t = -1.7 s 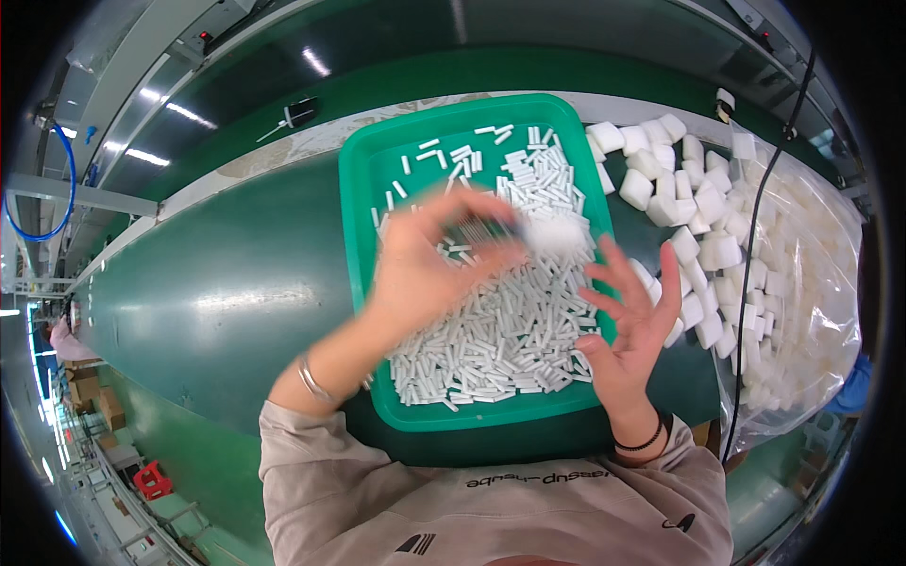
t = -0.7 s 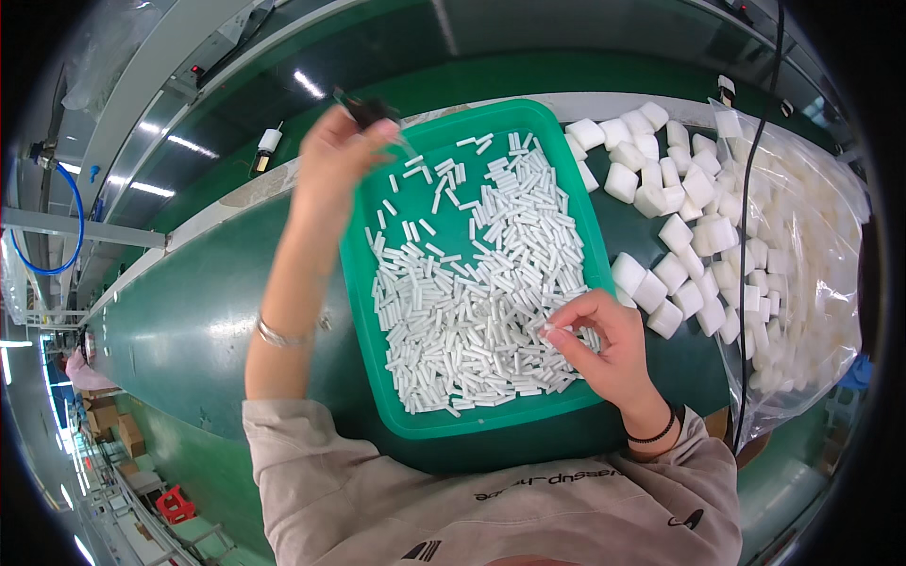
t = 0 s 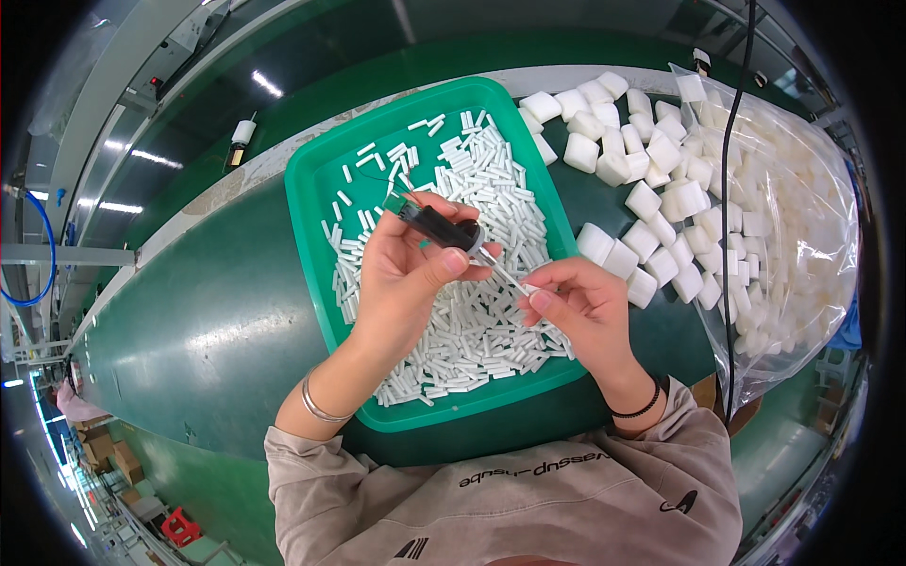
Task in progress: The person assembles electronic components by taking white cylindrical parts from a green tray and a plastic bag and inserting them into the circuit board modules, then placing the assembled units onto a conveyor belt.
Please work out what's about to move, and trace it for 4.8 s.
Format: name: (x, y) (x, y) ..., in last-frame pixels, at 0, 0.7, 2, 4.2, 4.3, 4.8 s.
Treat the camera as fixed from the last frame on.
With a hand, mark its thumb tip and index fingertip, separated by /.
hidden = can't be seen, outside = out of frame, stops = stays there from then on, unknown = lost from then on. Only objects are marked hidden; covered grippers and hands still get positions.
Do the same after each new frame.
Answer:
black circuit board module: (443, 229) (482, 262) (486, 276) (455, 284) (457, 286) (461, 300)
left hand: (459, 252)/(448, 203) (516, 310)/(503, 225) (517, 309)/(509, 269) (504, 309)/(497, 262) (505, 312)/(501, 269) (500, 317)/(497, 278)
right hand: (536, 298)/(527, 282) (548, 288)/(552, 276) (548, 297)/(547, 285) (538, 304)/(560, 261) (528, 312)/(551, 277) (527, 312)/(536, 275)

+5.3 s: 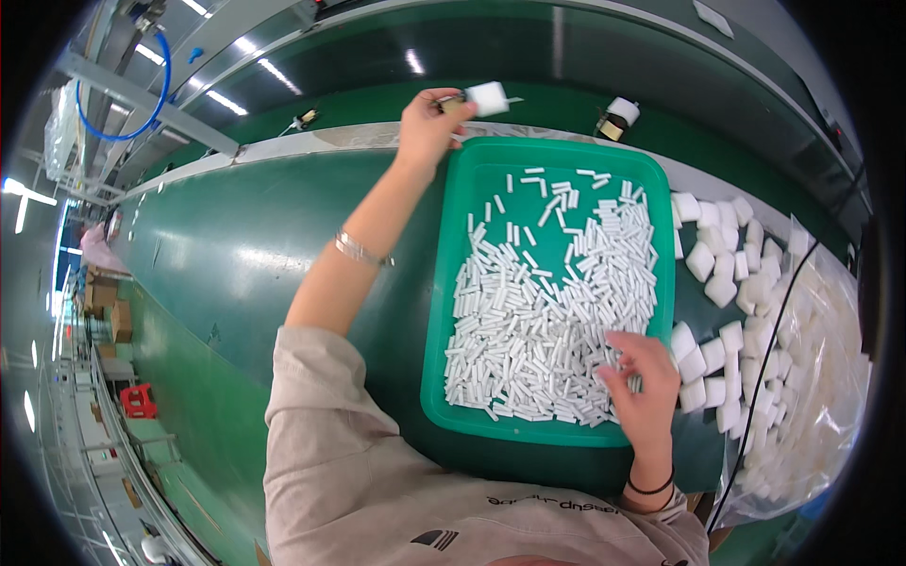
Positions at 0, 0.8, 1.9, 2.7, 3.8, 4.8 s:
black circuit board module: (452, 103) (602, 104) stops
black circuit board module: (307, 117) (325, 108) (605, 289) (584, 286) (515, 286) (553, 319)
white foam cylinder: (487, 99) (627, 112) stops
white foam cylinder: hidden hidden hidden hidden (555, 317) (601, 338)
small white tube: hidden (596, 368) (632, 344) (626, 308) hidden hidden
left hand: (475, 108)/(458, 93) (325, 118)/(320, 107) (612, 334)/(624, 283) (611, 323)/(613, 276) (584, 342)/(583, 290) (600, 359)/(607, 320)
right hand: (607, 373)/(621, 334) (600, 369)/(602, 352) (627, 357)/(636, 339) (709, 289)/(729, 265) (609, 355)/(622, 328) (635, 374)/(657, 309)

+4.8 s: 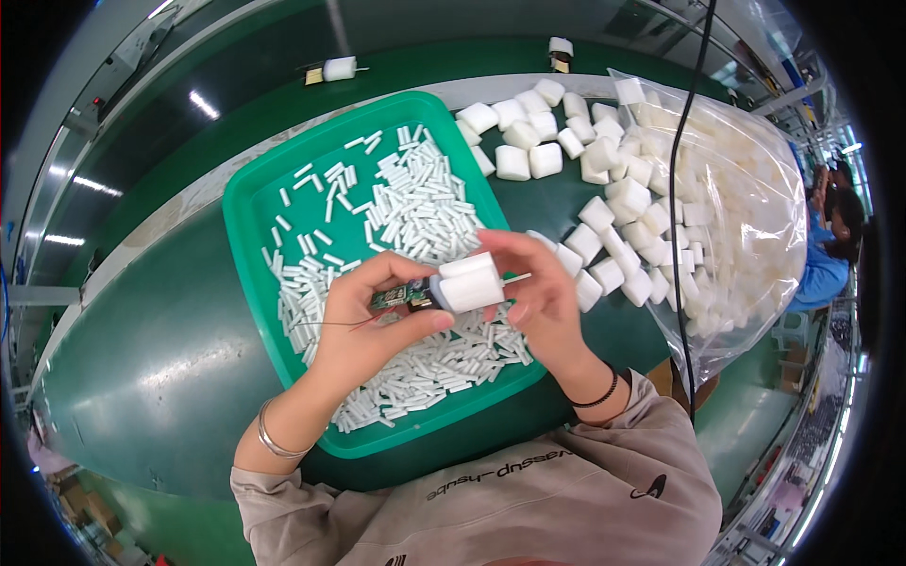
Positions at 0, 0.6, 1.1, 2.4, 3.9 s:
black circuit board module: (406, 296) (244, 158) (207, 150) stops
black circuit board module: hidden (97, 258) (97, 258) (104, 180) (426, 308)
white foam cylinder: (470, 283) (271, 135) (224, 135) stops
left hand: (447, 324)/(433, 281) (232, 164)/(232, 159) (184, 147)/(129, 165) (120, 177)/(105, 170) (475, 349)/(449, 291)
right hand: (492, 320)/(483, 240) (510, 295)/(523, 213) (388, 484)/(311, 435) (489, 307)/(488, 293) (483, 319)/(489, 306)

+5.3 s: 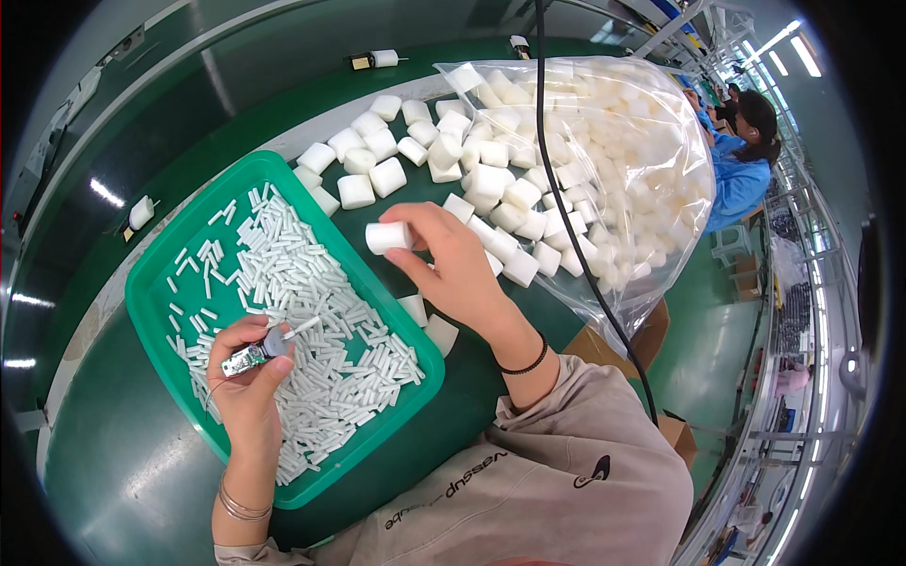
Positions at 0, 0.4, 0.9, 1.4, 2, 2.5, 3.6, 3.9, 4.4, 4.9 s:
black circuit board module: (255, 354) (259, 370) (256, 377) (274, 379) (270, 372) (275, 376) (97, 281) stops
black circuit board module: hidden hidden hidden hidden hidden hidden (55, 367) hidden (232, 307) (242, 341)
white foam cylinder: (388, 236) (306, 328) (321, 342) (292, 356) (309, 348) (310, 345) (97, 257) stops
small white tube: (292, 334) (305, 351) (308, 352) hidden hidden hidden hidden hidden hidden hidden
small white tube: hidden hidden hidden hidden hidden hidden (338, 360) (339, 356) (339, 368) (355, 325)
left hand: (290, 359)/(259, 332) (309, 381)/(270, 348) (308, 382)/(272, 351) (328, 384)/(297, 350) (316, 379)/(293, 344) (318, 378)/(299, 347) (61, 355)/(52, 370) unknown
right hand: (400, 260)/(391, 228) (327, 358)/(307, 323) (350, 355)/(337, 323) (346, 379)/(324, 316) (342, 371)/(323, 314) (357, 355)/(332, 320) (354, 366)/(332, 350) (359, 359)/(345, 355) (349, 361)/(348, 350) (359, 336)/(342, 306)

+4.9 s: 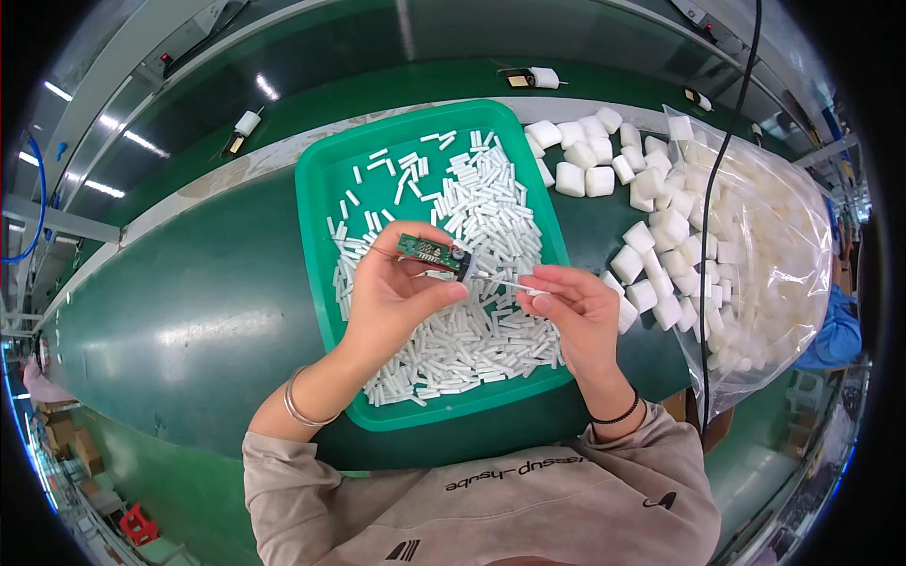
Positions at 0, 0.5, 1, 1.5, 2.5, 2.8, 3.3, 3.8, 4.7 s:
black circuit board module: (435, 255) (461, 264) (469, 257) (504, 301) (490, 268) (456, 251) (444, 255) (430, 261) (430, 284)
white foam cylinder: hidden hidden hidden hidden hidden hidden hidden (589, 313) (556, 309)
small white tube: (537, 291) (524, 291) (528, 296) (533, 290) (543, 277) (529, 276) (505, 274) (478, 271) (487, 285)
left hand: (461, 292)/(442, 241) (454, 301)/(434, 252) (461, 298)/(440, 247) (512, 335)/(499, 299) (509, 304)/(480, 237) (487, 271)/(445, 207) (475, 283)/(445, 213) (462, 295)/(438, 228) (470, 318)/(452, 266)
right hand: (536, 302)/(533, 270) (529, 301)/(524, 270) (533, 305)/(528, 278) (549, 296)/(556, 261) (552, 282)/(553, 259) (593, 252)/(622, 224) (597, 290)/(609, 257) (583, 333)/(589, 295) (547, 323)/(554, 275)

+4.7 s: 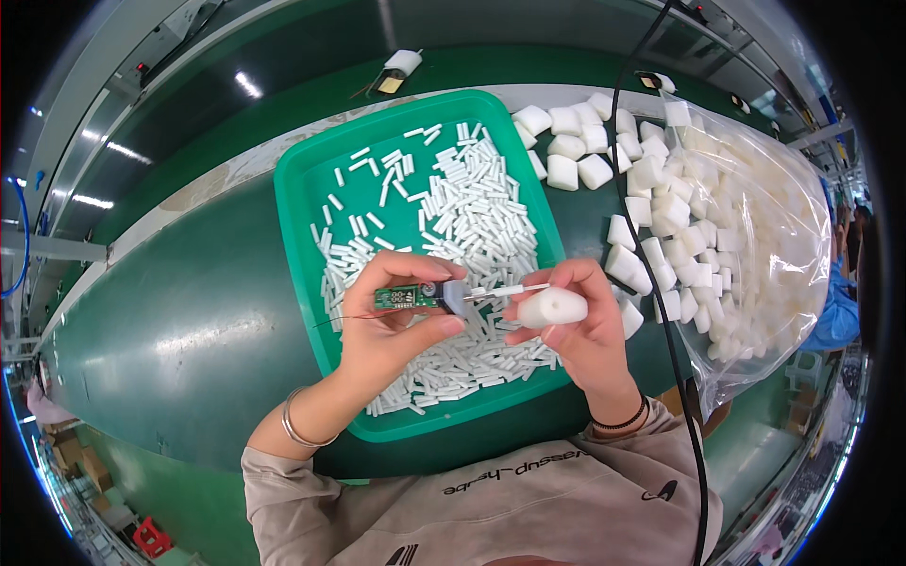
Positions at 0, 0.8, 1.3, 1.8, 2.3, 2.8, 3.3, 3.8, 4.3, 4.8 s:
black circuit board module: (418, 296) (442, 323) (449, 325) (453, 335) (179, 159) (153, 137) stops
black circuit board module: hidden hidden hidden hidden (68, 229) (68, 229) (68, 229) (68, 229) (68, 229) (89, 186)
white foam cylinder: (552, 308) (511, 326) (514, 335) (520, 339) (200, 136) (171, 115) stops
left hand: (462, 328)/(440, 275) (477, 347)/(476, 308) (480, 356)/(481, 315) (483, 359)/(481, 320) (214, 149)/(197, 159) (189, 173)/(163, 194) (183, 177)/(168, 189) (192, 166)/(174, 174) (145, 217)/(139, 215) (133, 200)/(135, 191)
right hand: (544, 329)/(550, 278) (506, 341)/(523, 305) (499, 364)/(534, 345) (494, 369)/(517, 297) (547, 438)/(535, 420) (773, 402)/(778, 411) (484, 400)/(468, 336) (493, 370)/(473, 338) (500, 316)/(496, 307) (507, 327)/(506, 314)

